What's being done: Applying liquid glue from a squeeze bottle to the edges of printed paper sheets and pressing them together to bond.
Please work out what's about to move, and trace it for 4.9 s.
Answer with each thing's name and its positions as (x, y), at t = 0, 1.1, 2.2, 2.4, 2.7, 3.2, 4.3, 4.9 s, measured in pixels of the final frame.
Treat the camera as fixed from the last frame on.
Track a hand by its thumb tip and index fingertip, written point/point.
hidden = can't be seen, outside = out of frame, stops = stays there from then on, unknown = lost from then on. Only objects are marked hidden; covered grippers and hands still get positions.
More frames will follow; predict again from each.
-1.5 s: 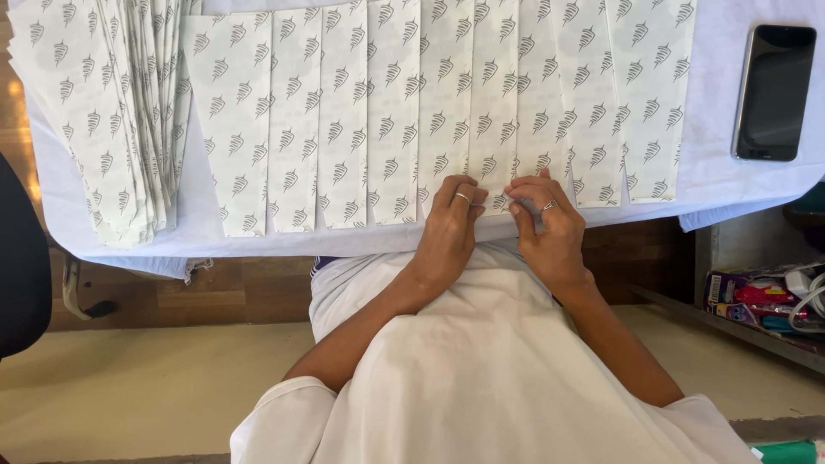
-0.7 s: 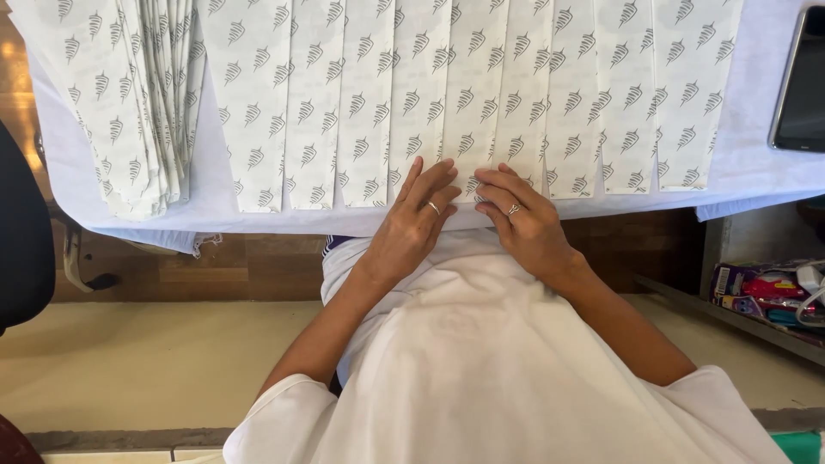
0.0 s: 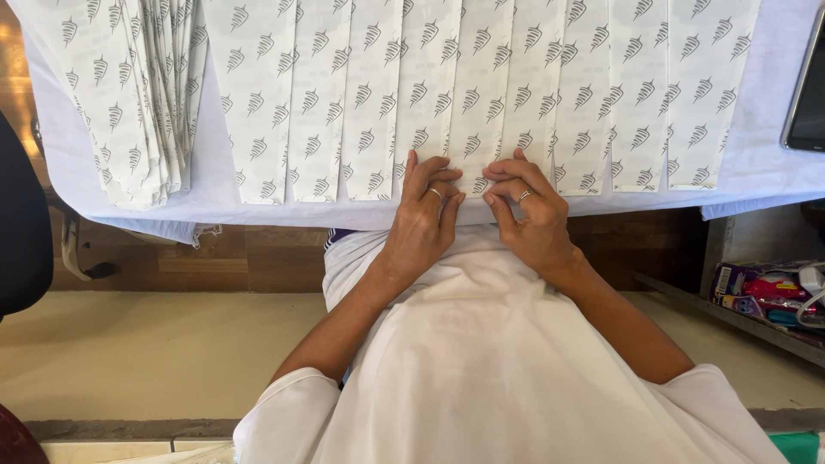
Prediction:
left hand: (461, 192)/(455, 196) (456, 194)/(461, 185) (402, 199)/(401, 202) (402, 192)/(399, 199) (400, 194)/(394, 195) (402, 187)/(394, 185) (340, 201)/(342, 202) (334, 191)/(328, 190)
right hand: (484, 190)/(490, 193) (484, 185)/(483, 182) (427, 194)/(434, 197) (424, 192)/(433, 197) (414, 189)/(422, 179) (429, 188)/(425, 181) (373, 198)/(380, 200) (365, 192)/(367, 186)

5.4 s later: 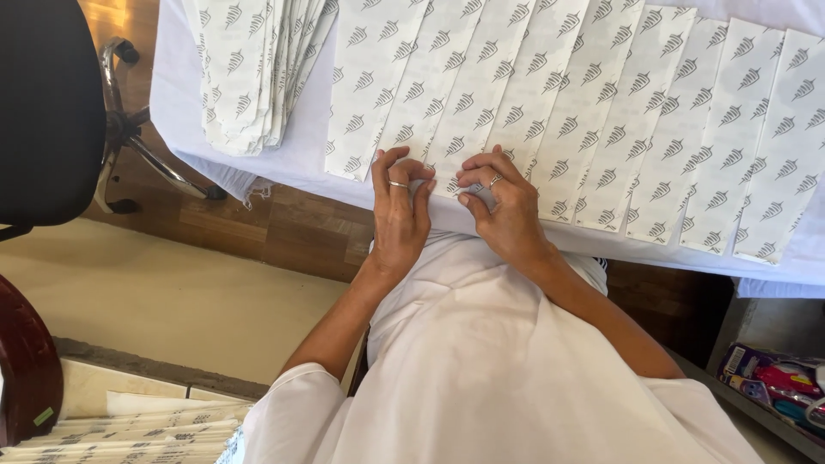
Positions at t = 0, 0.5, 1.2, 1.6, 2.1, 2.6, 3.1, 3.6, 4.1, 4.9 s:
left hand: (433, 180)/(425, 174) (375, 189)/(373, 172) (378, 185)/(376, 184) (381, 179)/(366, 176) (388, 177)/(369, 171) (339, 184)/(346, 180) (321, 178)/(320, 166) (322, 174)/(319, 175) (323, 166)/(321, 172) (324, 164)/(306, 166)
right hand: (460, 193)/(462, 187) (397, 196)/(397, 176) (406, 193)/(411, 193) (404, 186)/(412, 187) (409, 185)/(408, 181) (400, 183)/(396, 177) (346, 187)/(349, 175) (347, 181)/(354, 181) (349, 173)/(359, 181) (345, 170)/(350, 161)

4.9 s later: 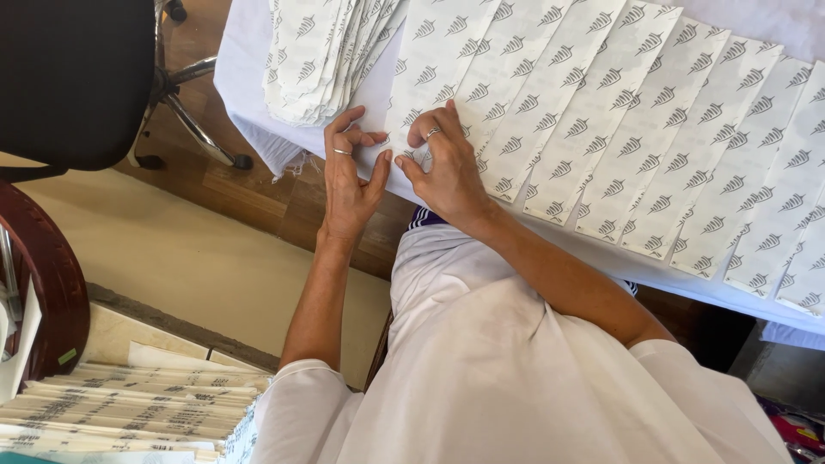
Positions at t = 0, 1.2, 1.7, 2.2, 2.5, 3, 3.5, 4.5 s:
batch of leaf-printed paper sleeves: (612, 126) (612, 126) (634, 130) (635, 127) (654, 126) (654, 126) (654, 126) (619, 115)
left hand: (387, 147)/(369, 146) (382, 145)/(379, 137) (445, 150)/(433, 129) (477, 149)/(464, 124) (475, 201)/(484, 187) (474, 196)/(471, 195) (488, 202)/(442, 190) (582, 69)/outside
right hand: (403, 156)/(412, 148) (427, 165)/(431, 159) (504, 246)/(494, 213) (496, 240)/(492, 197) (507, 213)/(500, 187) (550, 222)/(557, 222) (621, 217)/(673, 195) (678, 160)/(784, 127)

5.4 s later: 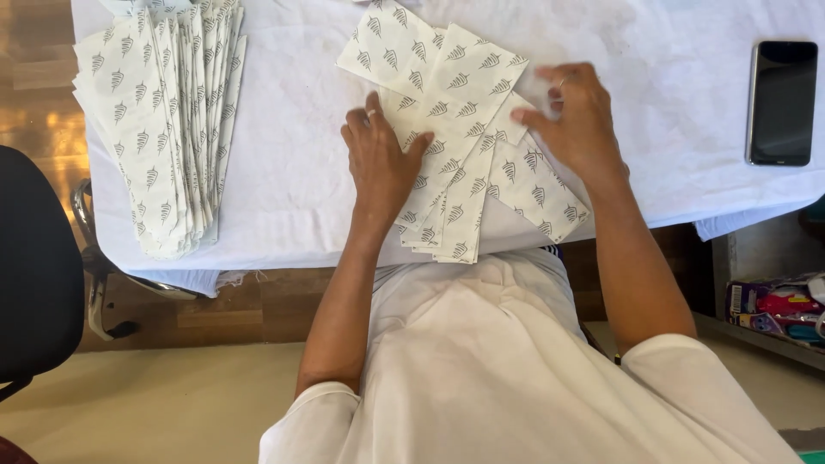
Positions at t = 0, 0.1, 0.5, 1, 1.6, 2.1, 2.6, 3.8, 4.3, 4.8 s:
batch of leaf-printed paper sleeves: (462, 139) (460, 138) (462, 147) (487, 146) (478, 113) (448, 115) (446, 117) (424, 114) (434, 129) (440, 182)
left hand: (429, 135)/(370, 94) (441, 156)/(380, 114) (453, 193)/(396, 148) (500, 186)/(442, 146) (510, 142)/(454, 100) (441, 96)/(435, 102) (423, 102)/(411, 96) (330, 145)/(304, 120) (379, 153)/(345, 111) (379, 183)/(323, 83)
right hand: (513, 114)/(530, 78) (510, 82)/(531, 59) (523, 130)/(535, 99) (502, 170)/(544, 140) (506, 174)/(536, 74) (476, 184)/(496, 147) (525, 132)/(524, 136) (514, 161)/(538, 131) (504, 161)/(535, 127) (523, 182)/(529, 177)

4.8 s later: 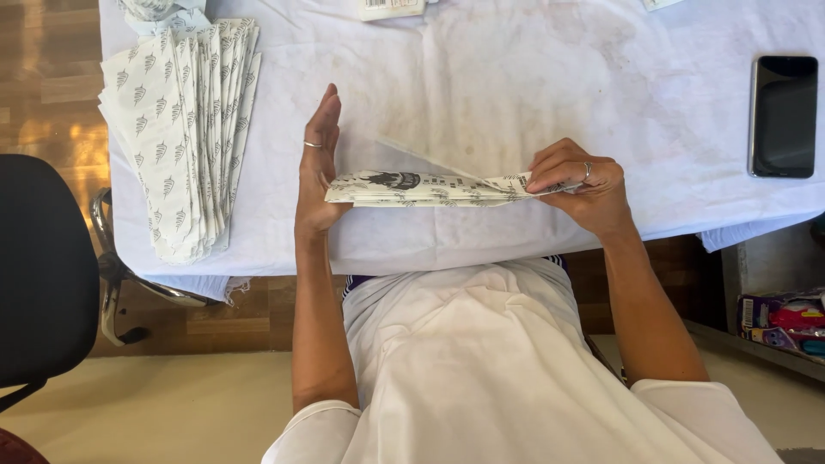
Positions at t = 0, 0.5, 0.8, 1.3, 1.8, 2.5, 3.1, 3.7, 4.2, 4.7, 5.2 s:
batch of leaf-printed paper sleeves: (445, 191) (472, 158) (476, 160) (475, 154) (478, 150) (477, 150) (477, 146) (479, 142) (484, 147) (474, 166) (490, 198)
left hand: (385, 191)/(333, 96) (422, 178)/(389, 116) (420, 168)/(392, 112) (425, 158)/(394, 101) (430, 157)/(399, 102) (431, 156)/(405, 107) (430, 150)/(404, 104) (426, 147)/(400, 105) (433, 149)/(410, 107) (420, 177)/(405, 137) (608, 247)/(602, 215)
right hand: (525, 191)/(531, 187) (539, 171)/(580, 117) (574, 170)/(584, 138) (581, 157)/(588, 153) (598, 143)/(598, 143) (587, 142)/(591, 139) (583, 144)/(587, 146) (570, 159)/(589, 120) (573, 154)/(600, 100) (579, 166)/(587, 156) (571, 235)/(604, 196)

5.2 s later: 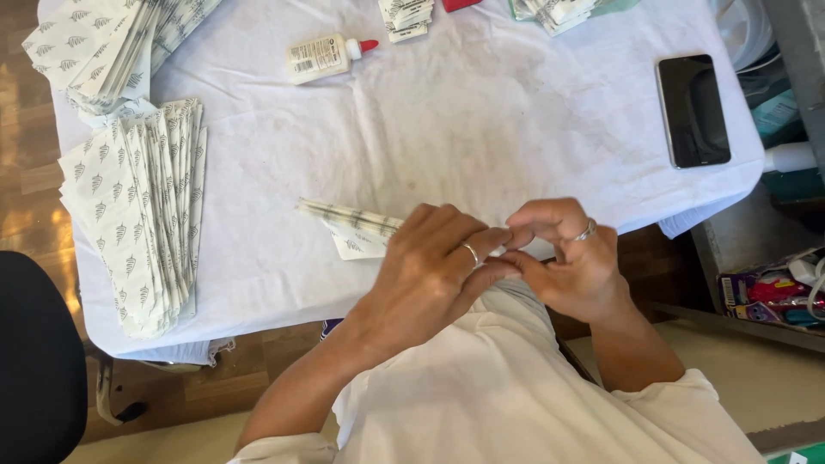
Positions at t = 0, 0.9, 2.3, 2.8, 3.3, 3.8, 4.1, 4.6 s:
batch of leaf-printed paper sleeves: (406, 238) (428, 287) hidden hidden hidden hidden hidden hidden
large stack of leaf-printed paper sleeves: (139, 217) (139, 217) (139, 217) (139, 217) (139, 217) (147, 215) (217, 210) (253, 205)
left hand: (513, 269)/(498, 242) (489, 274)/(486, 274) unknown
right hand: (494, 258)/(510, 219) (492, 278)/(492, 265) (377, 22)/(383, 7) (428, 44)/(421, 50) (479, 118)/(474, 116) (480, 173)/(482, 148) (428, 209)/(420, 182) (436, 260)/(431, 221)

